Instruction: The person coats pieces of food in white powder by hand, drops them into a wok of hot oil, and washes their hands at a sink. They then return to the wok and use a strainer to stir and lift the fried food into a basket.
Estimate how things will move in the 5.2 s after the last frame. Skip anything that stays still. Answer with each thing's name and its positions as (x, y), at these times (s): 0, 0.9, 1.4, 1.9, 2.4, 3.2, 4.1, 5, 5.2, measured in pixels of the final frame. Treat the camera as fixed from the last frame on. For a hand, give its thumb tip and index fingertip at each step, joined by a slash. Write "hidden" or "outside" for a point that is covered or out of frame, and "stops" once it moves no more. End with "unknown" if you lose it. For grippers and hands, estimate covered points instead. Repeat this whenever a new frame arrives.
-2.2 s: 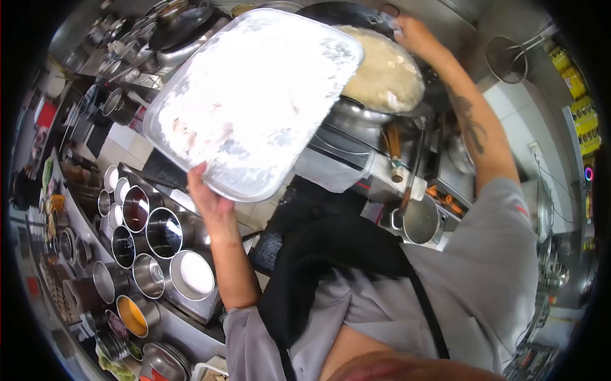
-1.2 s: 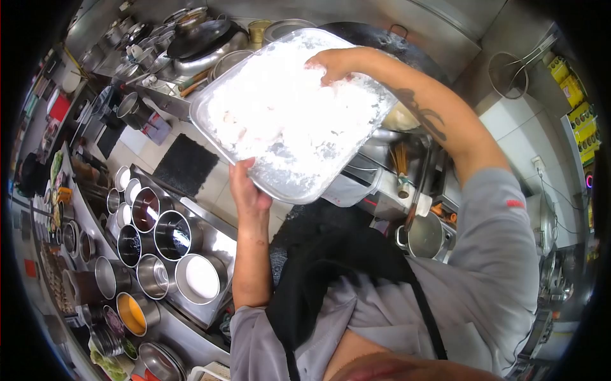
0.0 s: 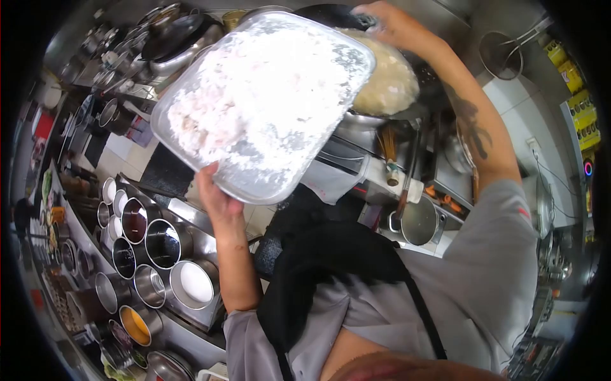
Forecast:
metal tray of white powder: (264, 107) (257, 110) (259, 110) (260, 104) (261, 99) (270, 94) (261, 100) (251, 98) (264, 100)
powder-coated food piece: hidden hidden (310, 83) (306, 80) (310, 64) (361, 21) hidden hidden hidden
powder-coated food piece: hidden hidden hidden hidden hidden hidden hidden (233, 51) (251, 17)
left hand: (215, 167)/(217, 145) (219, 167)/(215, 145) (219, 167)/(216, 145) (216, 170)/(219, 148) (219, 164)/(220, 144) (219, 155)/(220, 137) (219, 164)/(219, 144) (209, 156)/(208, 135) (212, 159)/(220, 140)
right hand: (371, 32)/(355, 15) (330, 89)/(316, 71) (329, 95)/(309, 78) (323, 87)/(306, 74) (328, 81)/(306, 64) (363, 27)/(359, 14) (265, 38)/(236, 23) (246, 48)/(228, 48) (266, 16)/(249, 14)

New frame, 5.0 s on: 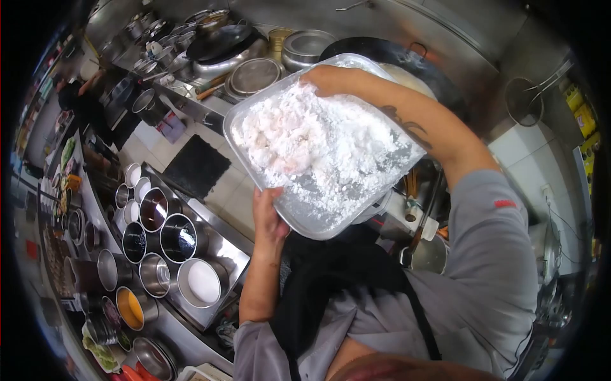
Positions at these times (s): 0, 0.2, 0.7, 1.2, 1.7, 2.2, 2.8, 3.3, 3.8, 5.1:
metal tray of white powder: (323, 145) (331, 147) (330, 139) (324, 141) (318, 161) (322, 162) (329, 156) (266, 152) (276, 161) (308, 161)
powder-coated food piece: (305, 90) (328, 63) (418, 91) hidden hidden hidden hidden hidden hidden hidden
powder-coated food piece: hidden hidden hidden hidden (290, 132) (309, 122) (335, 84) (374, 91) hidden hidden
left hand: (279, 190)/(277, 168) (279, 191)/(284, 173) (285, 197)/(282, 179) (278, 196)/(277, 183) (291, 194)/(285, 172) (291, 197)/(286, 174) (289, 193)/(287, 175) (230, 221)/(230, 201) (239, 226)/(234, 208) (260, 215)/(260, 205)
right hand: (317, 90)/(299, 85) (342, 66)/(326, 58) (422, 93)/(416, 89) (391, 30)/(374, 16) (301, 134)/(284, 126) (318, 135)/(306, 120) (341, 95)/(335, 82) (376, 89)/(373, 82) (370, 18)/(349, 7) (339, 73)/(330, 56)

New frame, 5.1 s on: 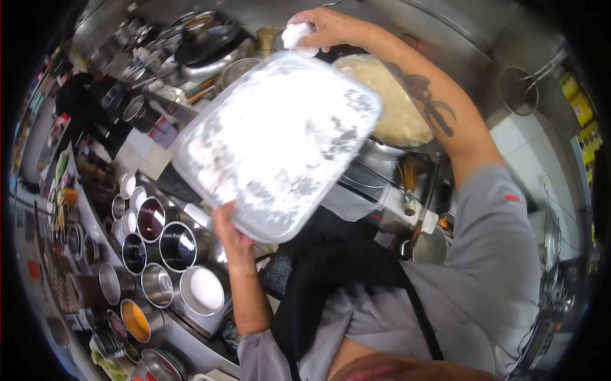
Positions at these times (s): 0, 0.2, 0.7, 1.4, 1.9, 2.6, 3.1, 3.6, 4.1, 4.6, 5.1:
metal tray of white powder: (279, 145) (247, 149) (238, 154) (236, 159) (255, 175) (247, 163) (248, 165) (272, 160) (295, 176) (302, 153) (275, 146)
powder-coated food piece: (298, 37) (333, 50) hidden hidden hidden hidden hidden hidden hidden hidden hidden
powder-coated food piece: hidden hidden hidden hidden (214, 161) (398, 127) (369, 110) hidden hidden hidden hidden
powder-coated food piece: hidden hidden hidden hidden hidden hidden hidden hidden (276, 90) (457, 92) (443, 86)
left hand: (230, 205)/(231, 196) (203, 220)/(207, 204) (203, 230)/(201, 213) (202, 219)/(199, 201) (229, 215)/(221, 192) (202, 230)/(206, 209) (207, 239)/(205, 216) (230, 222)/(226, 198) (255, 215)/(253, 191) (241, 220)/(243, 195) (238, 235)/(233, 210)
right hand: (300, 48)/(292, 34) (329, 54)/(326, 47) (363, 22)/(354, 16) (331, 33)/(306, 21) (218, 175)/(198, 162) (398, 123)/(396, 111) (390, 80)/(380, 62) (284, 102)/(254, 73) (279, 99)/(271, 85) (457, 91)/(452, 81) (462, 57)/(460, 48)

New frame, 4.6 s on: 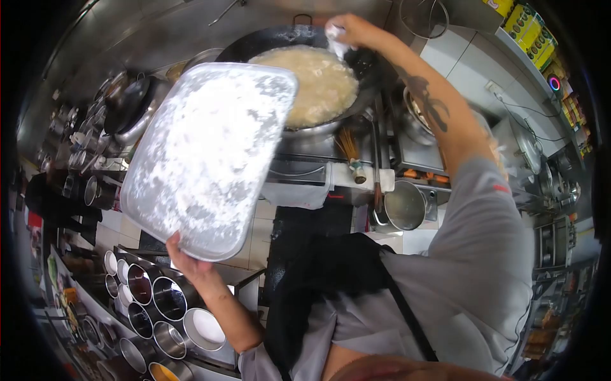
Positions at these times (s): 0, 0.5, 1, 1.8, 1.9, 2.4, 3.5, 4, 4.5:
metal tray of white powder: (210, 158) (191, 163) (187, 175) (183, 184) (181, 185) (185, 181) (194, 173) (196, 169) (192, 176)
powder-coated food piece: hidden hidden hidden hidden (172, 124) (195, 105) (182, 98) (267, 56) hidden
left hand: (178, 235)/(178, 215) (180, 248)/(175, 232) (178, 248)/(175, 233) (177, 248)/(172, 236) (178, 250)/(173, 238) (178, 249)/(172, 238) (173, 249)/(175, 233) (175, 246)/(176, 233) (183, 250)/(179, 239)
right hand: (333, 38)/(326, 33) (341, 12)/(337, 5) (218, 94)/(201, 81) (174, 148)/(167, 138) (176, 137)/(168, 130) (198, 110)/(186, 105) (176, 92)/(189, 100) (256, 46)/(257, 52) (216, 28)/(211, 22)

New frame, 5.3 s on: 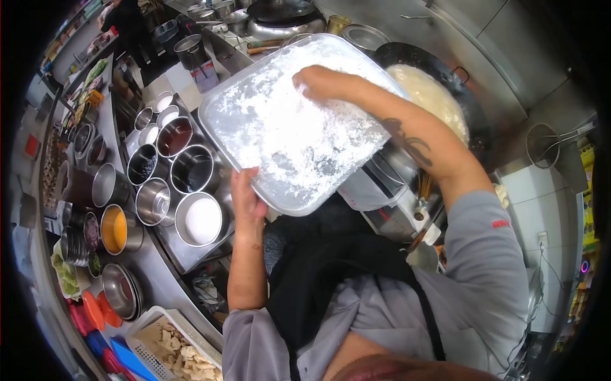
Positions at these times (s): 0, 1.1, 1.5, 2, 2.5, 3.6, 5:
metal tray of white powder: (300, 122) (300, 121) (299, 124) (301, 124) (302, 125) (304, 124) (274, 120)
powder-coated food piece: hidden hidden hidden (331, 100) (322, 93) (319, 108) (431, 79)
left hand: (254, 170)/(251, 153) (256, 167)/(255, 152) (255, 168)/(253, 152) (255, 168)/(253, 153) (253, 169)/(251, 153) (253, 170)/(255, 156) (266, 172)/(264, 160)
right hand: (308, 91)/(297, 82) (328, 132)/(313, 113) (327, 107)/(317, 89) (335, 104)/(325, 89) (325, 104)/(315, 89) (330, 108)/(321, 100) (450, 62)/(449, 54)

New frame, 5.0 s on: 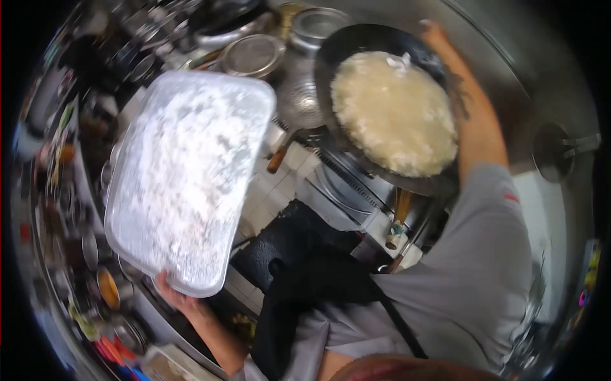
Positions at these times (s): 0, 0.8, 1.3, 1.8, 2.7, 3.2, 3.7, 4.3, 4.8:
metal tray of white powder: (188, 179) (148, 278) outside outside outside outside outside hidden hidden
white plastic basket of fried food: (175, 367) (175, 367) (175, 367) (175, 367) (175, 367) outside outside hidden hidden
left hand: (165, 271)/(170, 247) (170, 363)/(159, 342) outside outside outside outside outside/(221, 377) outside outside
right hand: (424, 34)/(421, 23) (277, 15)/outside (245, 89)/(228, 74) (226, 156)/(206, 146) (245, 164)/(228, 152) (273, 197)/(263, 178) (288, 211)/(276, 195) (300, 279)/(302, 254) (387, 333)/(407, 321)

